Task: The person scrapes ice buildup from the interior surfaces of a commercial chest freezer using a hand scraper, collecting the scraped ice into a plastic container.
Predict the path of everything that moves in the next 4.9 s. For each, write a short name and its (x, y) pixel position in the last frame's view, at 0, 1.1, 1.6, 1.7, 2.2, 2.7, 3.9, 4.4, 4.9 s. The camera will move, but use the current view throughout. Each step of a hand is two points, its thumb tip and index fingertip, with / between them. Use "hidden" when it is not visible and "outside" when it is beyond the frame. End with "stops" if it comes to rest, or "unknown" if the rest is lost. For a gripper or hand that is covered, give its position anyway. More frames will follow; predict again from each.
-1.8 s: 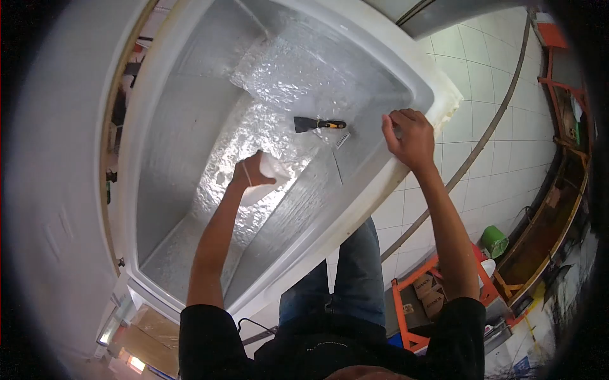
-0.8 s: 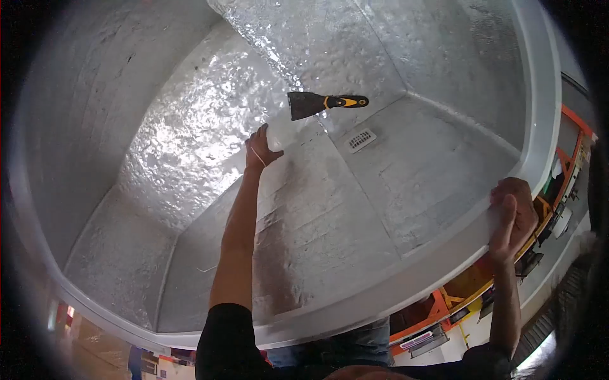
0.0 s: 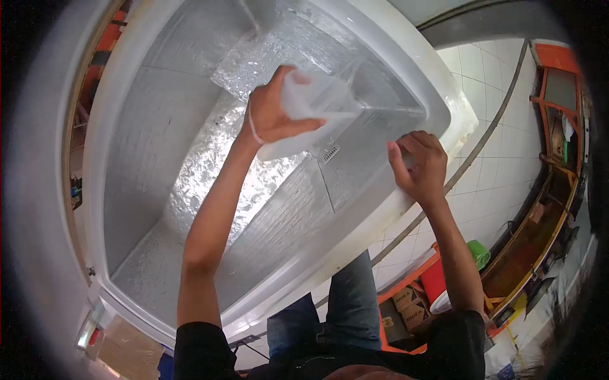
translucent plastic container: (312, 112) (229, 63) (214, 179) (224, 187) (265, 180) (245, 150) (333, 88) (223, 164) (252, 186)
left hand: (317, 125)/(299, 73) (240, 3)/(233, 1) (223, 173)/(199, 151) (231, 190)/(210, 170) (272, 191)/(257, 173) (250, 167)/(226, 147) (373, 70)/(356, 42) (235, 162)/(218, 129) (259, 196)/(242, 179)
right hand: (392, 145)/(400, 151) (394, 143)/(401, 150) (394, 144)/(400, 150) (393, 145)/(398, 149) (386, 144)/(399, 156) (387, 147)/(397, 153) (391, 148)/(410, 162) (391, 144)/(408, 159) (406, 143)/(409, 160)

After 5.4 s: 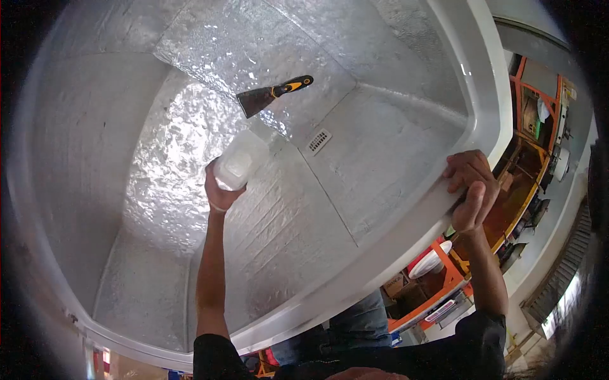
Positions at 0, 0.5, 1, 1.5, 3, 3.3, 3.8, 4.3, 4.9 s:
translucent plastic container: (242, 158) (308, 160) (410, 124) (321, 136) (244, 141) (192, 147) (162, 32) (260, 67) (323, 65)
left hand: (246, 182)/(222, 157) (302, 184)/(303, 115) (468, 107)/(431, 65) (387, 75)/(338, 52) (249, 163)/(228, 147) (204, 163)/(169, 154) outside (278, 24)/outside (364, 47)/outside
right hand: (478, 180)/(457, 187) (500, 191)/(465, 191) (515, 196)/(473, 195) (514, 193)/(477, 197) (497, 185)/(465, 191) (500, 189)/(463, 191) (507, 194)/(467, 194) (505, 192)/(471, 197) (511, 192)/(476, 199)

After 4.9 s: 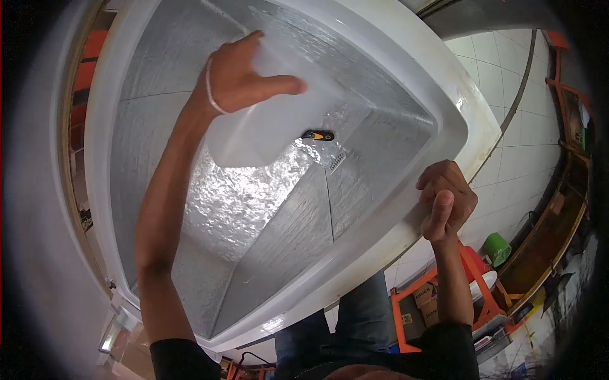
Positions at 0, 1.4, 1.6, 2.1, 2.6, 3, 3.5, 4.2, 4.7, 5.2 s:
translucent plastic container: (271, 109) (275, 176) (285, 163) (248, 155) (265, 82) (295, 146) (216, 190) (282, 177) (232, 147) (241, 76)
left hand: (291, 92)/(272, 59) (282, 185)/(265, 169) (288, 178)/(272, 162) (251, 164)/(224, 137) (289, 64)/(265, 23) (327, 125)/(302, 79) (227, 182)/(196, 163) (288, 189)/(269, 172) (249, 163)/(215, 151) (270, 64)/(224, 14)
right hand: (449, 187)/(431, 201) (434, 183)/(427, 199) (431, 181)/(426, 196) (432, 180)/(423, 200) (441, 186)/(427, 200) (442, 185)/(427, 198) (441, 184)/(424, 197) (440, 194)/(428, 200) (434, 195)/(423, 198) (428, 184)/(420, 191)

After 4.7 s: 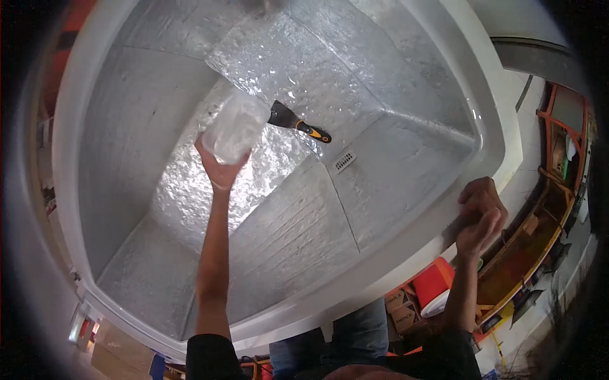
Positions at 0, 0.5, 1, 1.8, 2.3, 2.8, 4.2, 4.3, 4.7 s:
translucent plastic container: (235, 128) (307, 34) (299, 168) (210, 322) (217, 312) stops
black and yellow hand scraper: (298, 124) (298, 124) (297, 124) (295, 123) (312, 95) (356, 104) (367, 114) (352, 116) (372, 123)
left hand: (252, 149)/(213, 129) (348, 32)/outside (328, 163)/(283, 100) (236, 328)/(202, 349) (242, 322)/(208, 339) (243, 321)/(206, 335) stops
right hand: (498, 210)/(466, 211) (486, 199)/(465, 204) (466, 188)/(461, 193) (308, 138)/(304, 120) (338, 109)/(326, 105) (384, 109)/(377, 104) (394, 118)/(391, 112) (388, 126)/(384, 120) (401, 128)/(394, 124)

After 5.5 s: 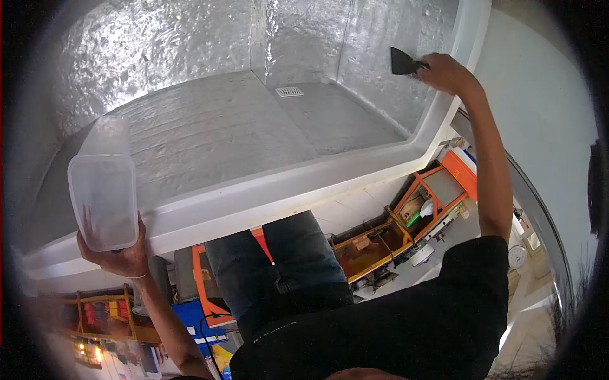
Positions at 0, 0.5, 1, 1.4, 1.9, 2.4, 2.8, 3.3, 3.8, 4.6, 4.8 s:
black and yellow hand scraper: (415, 66) (430, 90) (417, 83) (435, 96) (431, 94) (424, 96) (429, 93) (431, 89) (414, 86) (428, 73) (428, 69)
right hand: (422, 73)/(421, 68) (441, 93)/(433, 81) (427, 89)/(421, 78) (443, 99)/(438, 93) (438, 97)/(433, 90) (432, 97)/(429, 92) (440, 92)/(435, 89) (442, 87)/(433, 87) (423, 86)/(417, 81) (435, 73)/(434, 68) (433, 71)/(432, 65)

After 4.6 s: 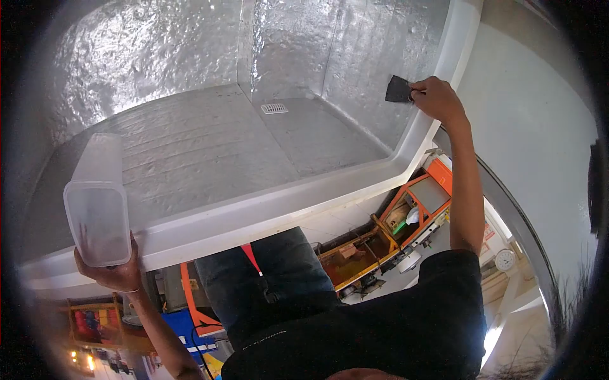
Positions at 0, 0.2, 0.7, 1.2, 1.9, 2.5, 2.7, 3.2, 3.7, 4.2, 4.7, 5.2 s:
black and yellow hand scraper: (410, 92) (411, 89) (411, 88) (398, 96) (400, 94) (403, 96) (396, 94) (407, 89) (403, 88) (416, 87) (415, 82) (416, 78)
right hand: (417, 93)/(417, 87) (415, 91)/(414, 84) (415, 88)/(411, 80) (400, 100)/(398, 93) (406, 95)/(404, 89) (409, 97)/(408, 92) (403, 94)/(402, 90) (411, 92)/(412, 88) (403, 89)/(402, 81) (418, 93)/(418, 83) (418, 88)/(418, 81) (420, 83)/(420, 76)

